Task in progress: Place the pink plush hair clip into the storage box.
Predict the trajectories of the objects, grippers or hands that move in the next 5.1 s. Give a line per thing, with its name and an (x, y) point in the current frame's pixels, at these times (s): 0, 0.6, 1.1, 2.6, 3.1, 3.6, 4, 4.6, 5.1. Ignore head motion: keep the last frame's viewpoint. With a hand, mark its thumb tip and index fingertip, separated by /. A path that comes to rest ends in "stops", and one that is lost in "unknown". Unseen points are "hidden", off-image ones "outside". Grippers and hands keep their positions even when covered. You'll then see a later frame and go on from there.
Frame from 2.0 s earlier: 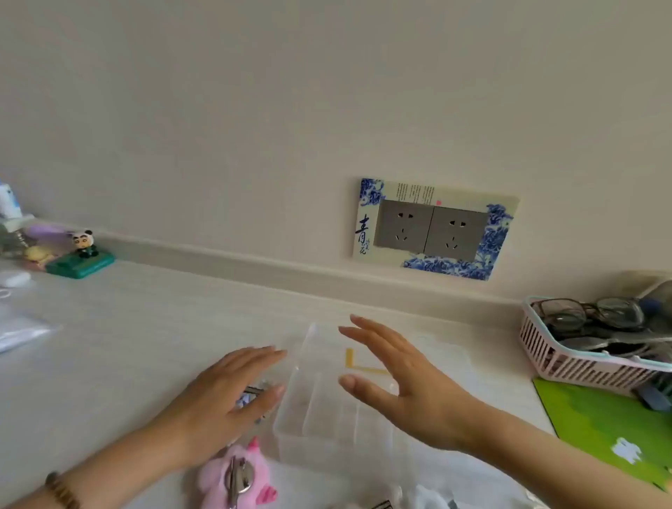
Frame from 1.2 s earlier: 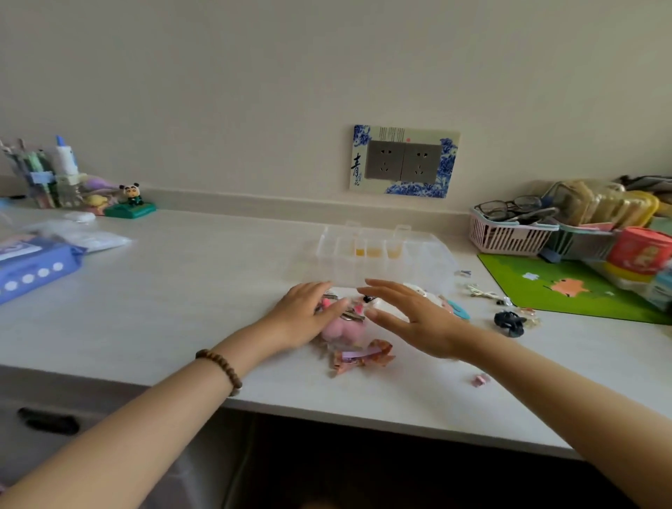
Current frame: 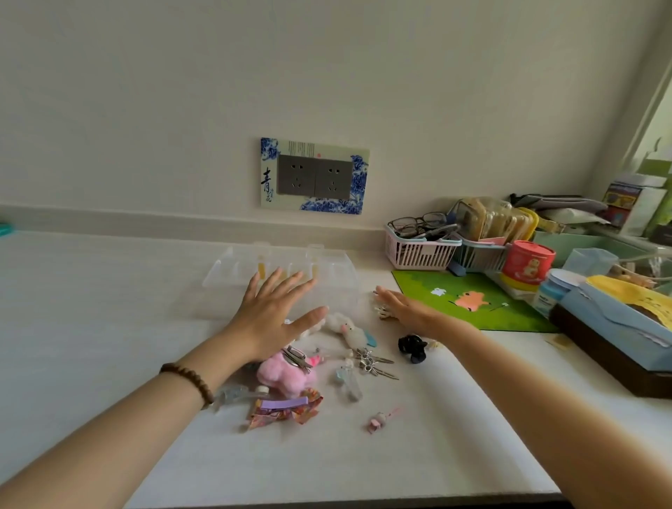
pink plush hair clip: (287, 372) (289, 371) (284, 373) (273, 361) (242, 261) (225, 259) (236, 237) (214, 257) (211, 256)
black claw clip: (413, 348) (404, 358) (338, 368) hidden (339, 362) stops
left hand: (321, 312)/(317, 273) (301, 352)/(310, 312) (296, 338)/(299, 308) (293, 366)/(269, 343) (223, 246)/(228, 252) (185, 251)/(222, 250) (195, 260)/(227, 265) (177, 254)/(208, 250) (206, 266)/(224, 255)
right hand: (376, 289)/(375, 290) (384, 309)/(373, 309) (325, 322)/(318, 319) (289, 341)/(297, 356) (244, 265)/(252, 235) (216, 248)/(233, 237) (241, 236)/(247, 216) (222, 261)/(222, 238) (246, 255)/(242, 250)

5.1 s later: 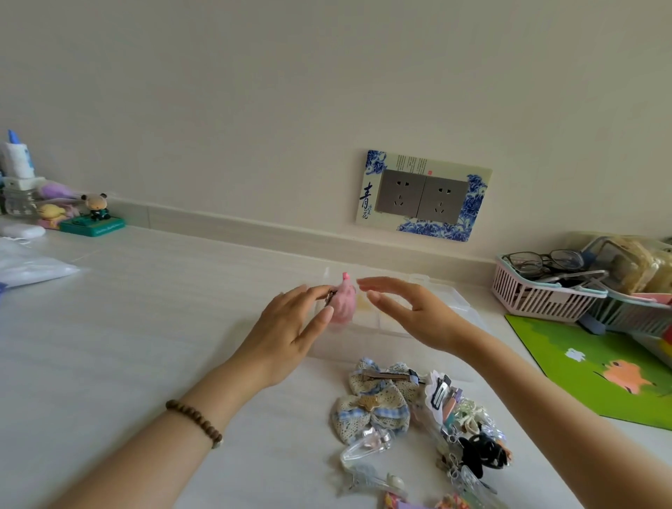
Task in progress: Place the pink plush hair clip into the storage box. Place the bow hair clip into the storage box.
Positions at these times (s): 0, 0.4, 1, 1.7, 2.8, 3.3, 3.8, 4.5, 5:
pink plush hair clip: (343, 301) (344, 325) (345, 341) stops
blue floral bow clip: (371, 411) (371, 411) (371, 411) (385, 338) (359, 346) (359, 346) (359, 346) (359, 346) hidden
blue floral bow clip: (385, 379) (385, 379) (385, 379) (385, 379) (385, 379) (370, 385) (382, 301) (361, 302) (368, 310)
left hand: (329, 307)/(337, 288) (341, 316)/(349, 305) (342, 325)/(353, 308) (330, 320)/(342, 303) (330, 319)/(350, 306) (336, 324)/(348, 308) (341, 320)/(352, 305) (347, 322)/(355, 299) (360, 323)/(365, 308)
right hand: (368, 294)/(355, 282) (365, 323)/(365, 328) (374, 373)/(373, 364) (380, 345)/(389, 315) (373, 319)/(369, 325) (366, 396)/(361, 367) (384, 292)/(374, 298) (365, 294)/(364, 288) (383, 302)/(364, 303)

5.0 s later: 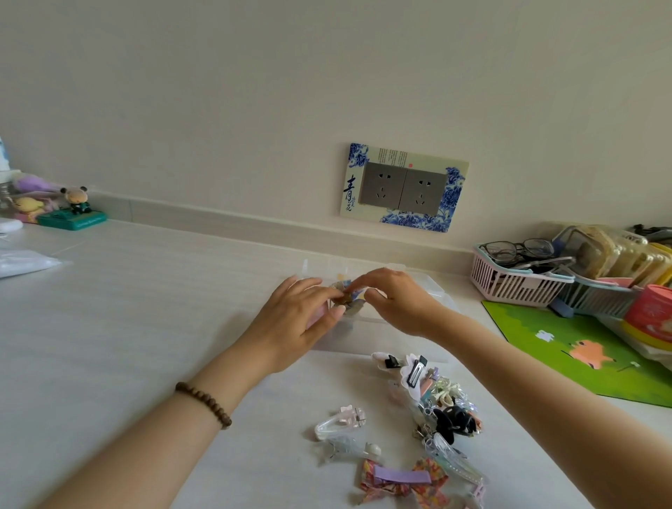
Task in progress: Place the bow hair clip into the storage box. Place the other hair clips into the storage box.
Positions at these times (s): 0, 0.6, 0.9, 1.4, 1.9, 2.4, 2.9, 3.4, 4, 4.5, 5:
blue floral bow clip: (350, 295) (341, 300) (342, 307) (348, 300) stops
white plush hair clip: (414, 374) (414, 374) (414, 374) (414, 374) (420, 382) (432, 315) (371, 298) (366, 312) (366, 312) (366, 312) hidden
beige hair clip with dark clasp: (387, 362) (387, 362) (387, 362) (387, 362) (387, 362) (387, 362) (387, 362) (387, 362) (387, 366) (389, 286) (366, 309)
left hand: (340, 305)/(347, 293) (322, 299)/(338, 290) (323, 302)/(339, 293) (347, 323)/(359, 306) (348, 328)/(358, 311) (346, 325)/(357, 312) (340, 321)/(354, 314) (345, 320)/(357, 313) (348, 330)/(358, 313) (346, 329)/(356, 308) (345, 323)/(356, 301)
right hand: (364, 287)/(346, 289) (357, 316)/(346, 322) (358, 296)/(338, 301) (394, 377)/(395, 352) (407, 400)/(400, 365) (433, 298)/(423, 301) (355, 291)/(365, 282) (411, 341)/(419, 355) (403, 360)/(418, 368) (401, 259)/(406, 260) (368, 271)/(367, 294)

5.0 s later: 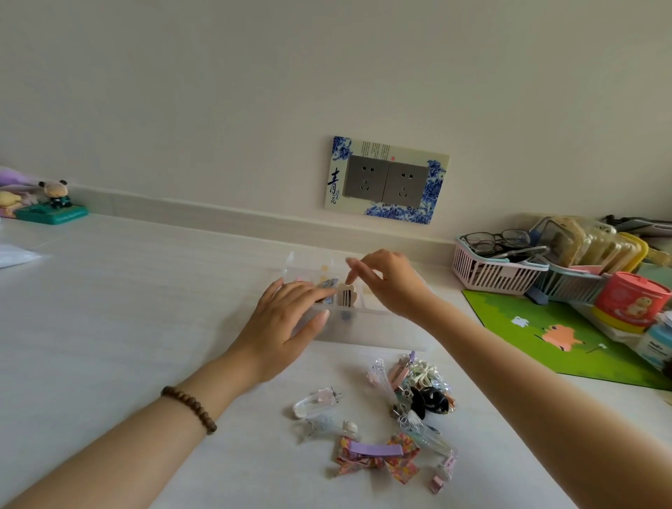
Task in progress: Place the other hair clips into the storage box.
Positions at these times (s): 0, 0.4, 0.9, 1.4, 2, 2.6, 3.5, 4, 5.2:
clear pink hair clip: (380, 377) (380, 377) (379, 379) (383, 285) hidden hidden hidden hidden hidden
clear hair clip with pink charm: (316, 402) (316, 402) (316, 402) (316, 402) (342, 360) (366, 319) hidden hidden hidden
orange and purple bow clip: (377, 455) (377, 455) (377, 455) (377, 455) (377, 455) (377, 455) (377, 455) (378, 455) (363, 290)
left hand: (324, 309)/(336, 288) (329, 316)/(340, 296) (337, 324)/(348, 302) (337, 323)/(352, 300) (350, 401)/(345, 386) (376, 310)/(367, 304) (355, 318)/(348, 307) (357, 318)/(353, 305) (374, 295)/(367, 283)
right hand: (348, 260)/(348, 283) (367, 291)/(361, 301) (371, 377)/(370, 364) (381, 266)/(382, 270) (368, 337)/(361, 327) (376, 330)/(381, 316) (380, 387)/(378, 379) (384, 417)/(381, 406) (401, 314)/(396, 304)

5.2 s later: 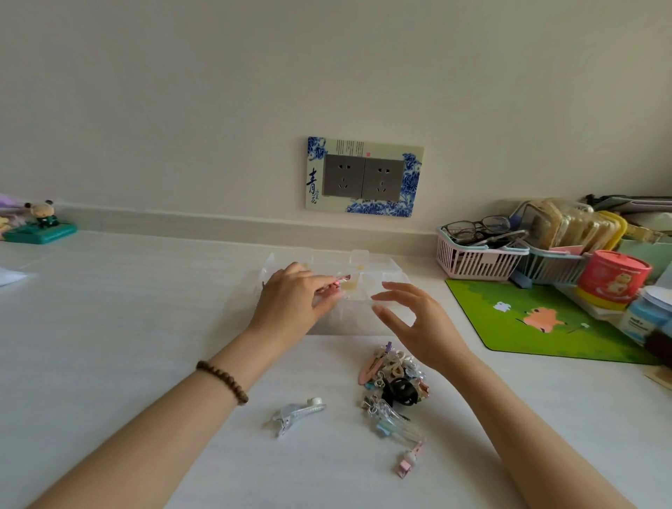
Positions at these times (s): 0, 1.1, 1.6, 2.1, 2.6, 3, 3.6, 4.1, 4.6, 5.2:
orange and purple bow clip: (334, 285) (323, 305) stops
black claw clip: (400, 391) (400, 391) (398, 398) (380, 301) (375, 308) (372, 335) stops
pale blue translucent hair clip: (295, 415) (295, 415) (295, 415) (295, 415) (295, 415) (295, 415) (318, 377) (347, 281) (345, 306) hidden
pale blue translucent hair clip: (392, 422) (392, 422) (392, 422) (392, 422) (392, 422) (392, 422) (392, 422) (379, 396) (379, 395) (350, 293)
left hand: (345, 290)/(341, 278) (343, 324)/(335, 290) (318, 304)/(327, 289) (325, 312)/(330, 293) (325, 310)/(332, 294) (343, 339)/(338, 322) (338, 378)/(339, 366) (356, 268)/(346, 264) (339, 290)/(332, 279) (324, 297)/(327, 286)
right hand: (373, 307)/(370, 297) (372, 316)/(376, 314) (377, 389)/(372, 371) (382, 290)/(384, 291) (378, 296)/(378, 300) (376, 294)/(370, 295) (362, 413)/(359, 395) (361, 382)/(356, 372) (360, 379)/(362, 374) (350, 275)/(356, 273)

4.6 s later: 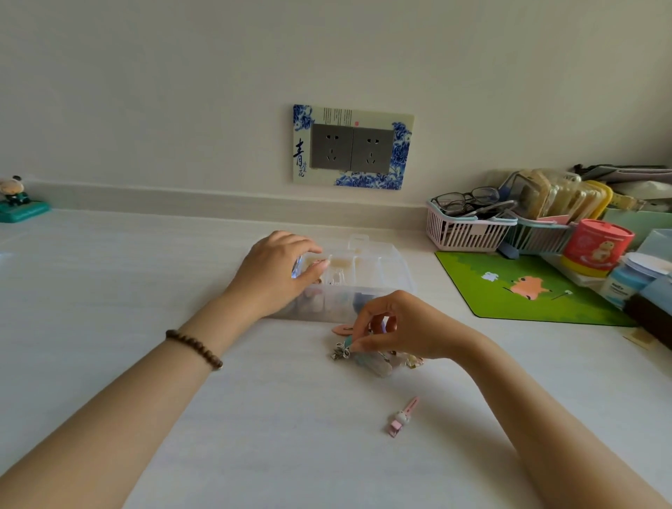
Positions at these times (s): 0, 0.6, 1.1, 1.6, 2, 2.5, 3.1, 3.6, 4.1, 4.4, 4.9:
pale blue translucent hair clip: (371, 360) (339, 263) (335, 276) stops
beige looped claw clip: (388, 342) (388, 342) (388, 342) (398, 338) (397, 332) (395, 253) hidden hidden hidden (386, 305) hidden
small green hair clip: hidden hidden hidden hidden (377, 351) (377, 351) (377, 351) (377, 348) (372, 269) hidden hidden
left hand: (329, 260)/(322, 250) (314, 267)/(317, 258) (316, 265)/(317, 258) (344, 291)/(347, 261) (338, 288)/(342, 269) (337, 291)/(340, 265) (339, 290)/(344, 269) (341, 291)/(343, 274) stops
right hand: (351, 346)/(354, 342) (340, 245)/(346, 244) (347, 247)/(337, 264) (380, 342)/(378, 328) (385, 324)/(382, 320) (403, 228)/(400, 226) (390, 313)/(382, 307) (373, 346)/(374, 341) (374, 264)/(375, 265) (383, 281)/(379, 275) (375, 346)/(367, 333)

